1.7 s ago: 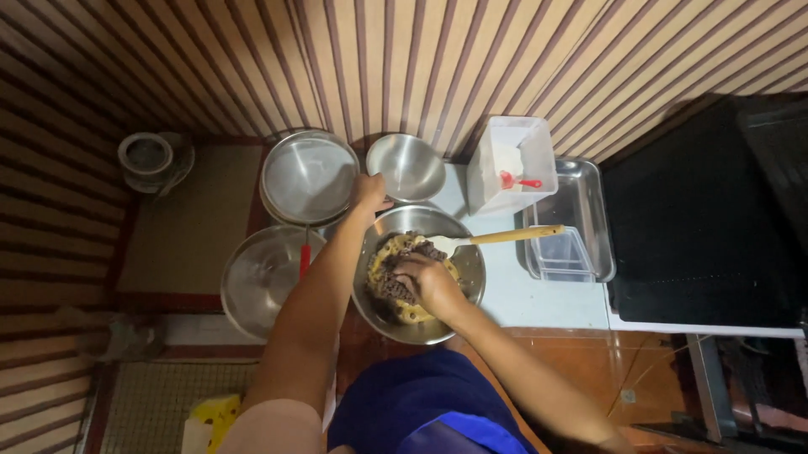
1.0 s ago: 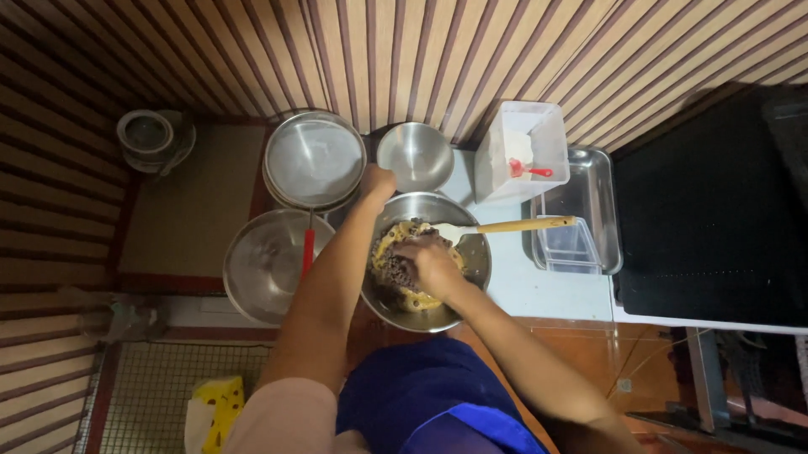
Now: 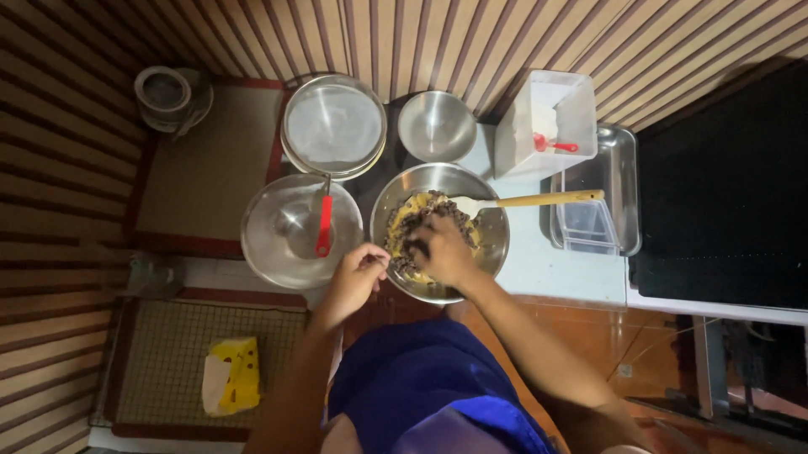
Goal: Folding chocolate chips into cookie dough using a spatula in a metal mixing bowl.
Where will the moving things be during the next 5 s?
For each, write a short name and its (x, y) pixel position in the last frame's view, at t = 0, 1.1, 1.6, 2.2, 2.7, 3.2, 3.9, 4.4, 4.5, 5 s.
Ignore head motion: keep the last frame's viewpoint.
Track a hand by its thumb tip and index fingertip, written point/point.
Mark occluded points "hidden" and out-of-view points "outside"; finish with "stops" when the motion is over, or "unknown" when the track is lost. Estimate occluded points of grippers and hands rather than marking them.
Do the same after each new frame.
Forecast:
left hand: (384, 260)/(388, 257) (382, 292)/(386, 289) stops
right hand: (413, 255)/(413, 240) (442, 210)/(437, 205) (452, 200)/(443, 193) (451, 200)/(441, 189) (452, 192)/(450, 184) (448, 200)/(448, 185) (450, 190)/(445, 184) (423, 201)/(419, 193) (422, 198)/(422, 189) (431, 196)/(428, 188)

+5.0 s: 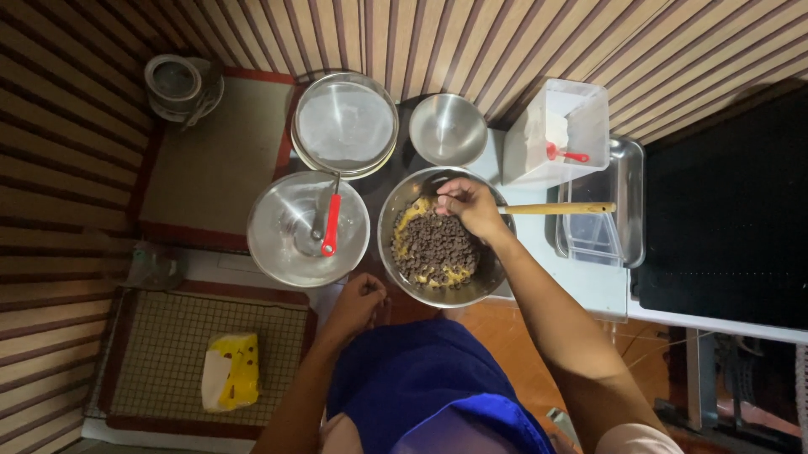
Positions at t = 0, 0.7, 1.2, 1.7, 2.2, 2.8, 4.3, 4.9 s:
white spatula with wooden handle: (538, 209) (538, 209) (538, 209) (502, 198) (512, 196) (531, 227) (518, 194) (518, 217)
left hand: (385, 294)/(387, 291) (387, 295)/(388, 293) (423, 280)/(389, 255) (418, 279)/(416, 266) (416, 276)/(416, 257) (414, 280)/(409, 276) (418, 288)/(412, 268) (420, 284)/(415, 273)
right hand: (439, 198)/(436, 190) (445, 264)/(432, 255) (539, 206)/(570, 209) (478, 182)/(482, 205) (498, 165)/(502, 184) (564, 180)/(546, 210) (513, 170)/(507, 200) (530, 190)/(524, 224)

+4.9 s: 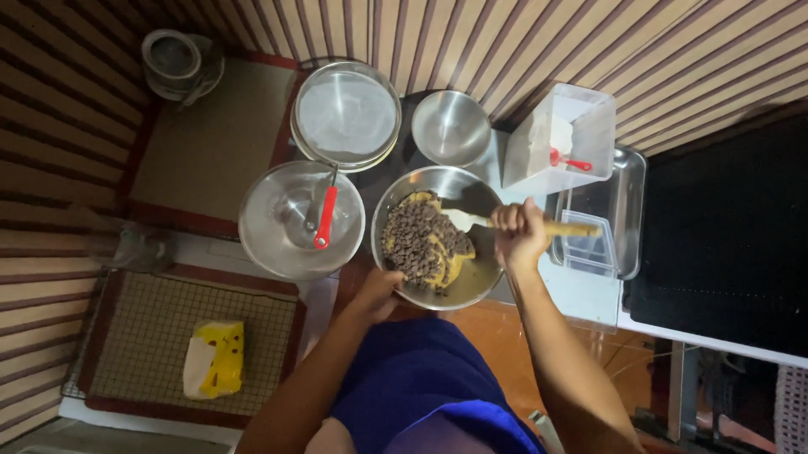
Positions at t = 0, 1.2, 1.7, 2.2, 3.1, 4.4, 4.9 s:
white spatula with wooden handle: (520, 224) (514, 225) (506, 216) (472, 306) (505, 210) (542, 302) (549, 253)
left hand: (416, 284)/(412, 272) (418, 284)/(414, 261) (401, 284)/(406, 266) (401, 285)/(405, 266) (388, 268)/(379, 239) (391, 250)/(386, 222) (389, 247)/(385, 221)
right hand: (535, 199)/(526, 233) (543, 199)/(522, 222) (529, 189)/(521, 223) (451, 305)/(466, 329) (532, 183)/(518, 213) (553, 293)/(551, 321) (581, 225)/(564, 261)

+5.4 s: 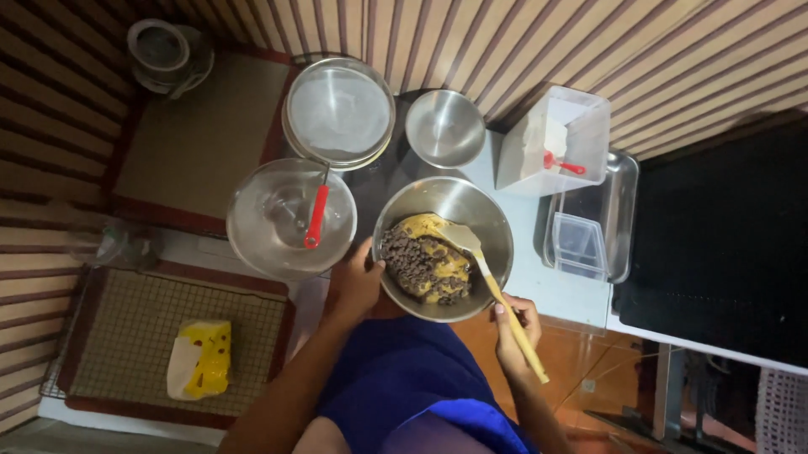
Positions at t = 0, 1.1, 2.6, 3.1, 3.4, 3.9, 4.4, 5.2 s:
white spatula with wooden handle: (497, 296) (526, 264) (517, 265) (498, 211) (485, 208) (501, 272) (515, 300) (485, 194)
left hand: (381, 262)/(375, 235) (380, 258)/(372, 234) (386, 216)/(393, 194) (376, 234)/(381, 213) (387, 207)/(397, 190) (398, 194)/(411, 185) (397, 196)/(411, 187) (385, 229)/(391, 207)
right hand: (501, 306)/(503, 303) (562, 269)/(546, 275) (517, 242)/(510, 278) (528, 189)/(512, 216) (505, 182)/(501, 213) (495, 252)/(494, 290) (509, 278)/(500, 310) (507, 165)/(496, 194)

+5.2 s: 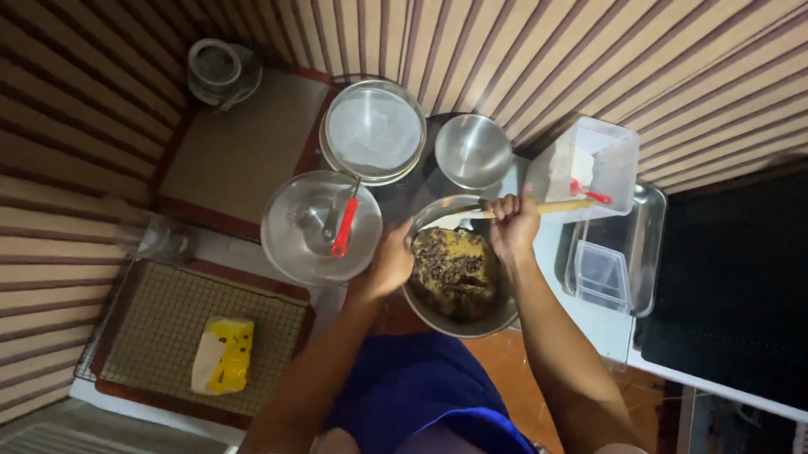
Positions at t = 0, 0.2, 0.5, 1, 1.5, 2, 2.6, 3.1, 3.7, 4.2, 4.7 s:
white spatula with wooden handle: (508, 212) (501, 216) (532, 261) (543, 295) (554, 245) (537, 243) (535, 277) (570, 266) (524, 270) (591, 277) (547, 251)
left hand: (407, 239)/(414, 219) (422, 214)/(437, 199) (422, 207)/(437, 197) (421, 210)/(433, 197) (415, 214)/(420, 203) (407, 233)/(415, 208) (411, 247)/(416, 215) (407, 250)/(408, 218) (413, 255)/(411, 220) stops
right hand: (531, 184)/(519, 212) (514, 188)/(512, 220) (533, 238)/(535, 273) (543, 277)/(542, 312) (567, 228)/(560, 247) (531, 217)/(528, 229) (566, 254)/(549, 268) (614, 238)/(594, 252) (546, 238)/(519, 264) (607, 253)/(590, 271) (561, 228)/(549, 253)

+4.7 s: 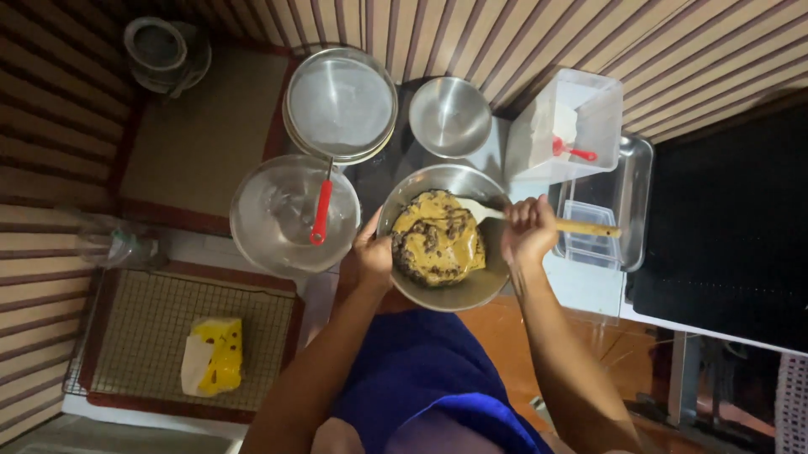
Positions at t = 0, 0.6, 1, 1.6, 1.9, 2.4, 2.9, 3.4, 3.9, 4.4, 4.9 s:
white spatula with wooden handle: (533, 221) (490, 310) (531, 236) (528, 234) (478, 294) (494, 249) (463, 295) (543, 221) (514, 196) (517, 288) (515, 306)
left hand: (397, 236)/(385, 204) (393, 242)/(389, 208) (387, 242)/(383, 207) (390, 242)/(383, 209) (390, 241)/(384, 207) (397, 236)/(387, 207) (397, 236)/(388, 206) (389, 245)/(384, 224) (408, 199)/(407, 184) (421, 186)/(428, 172) (422, 185)/(428, 172)
right hand: (545, 196)/(535, 223) (471, 302)/(485, 328) (526, 211)/(520, 238) (540, 204)/(526, 222) (465, 282)/(470, 317) (491, 234)/(485, 260) (436, 274)/(449, 300) (570, 193)/(546, 220) (536, 171)/(522, 199) (511, 279)/(513, 303) (508, 299)/(498, 324)

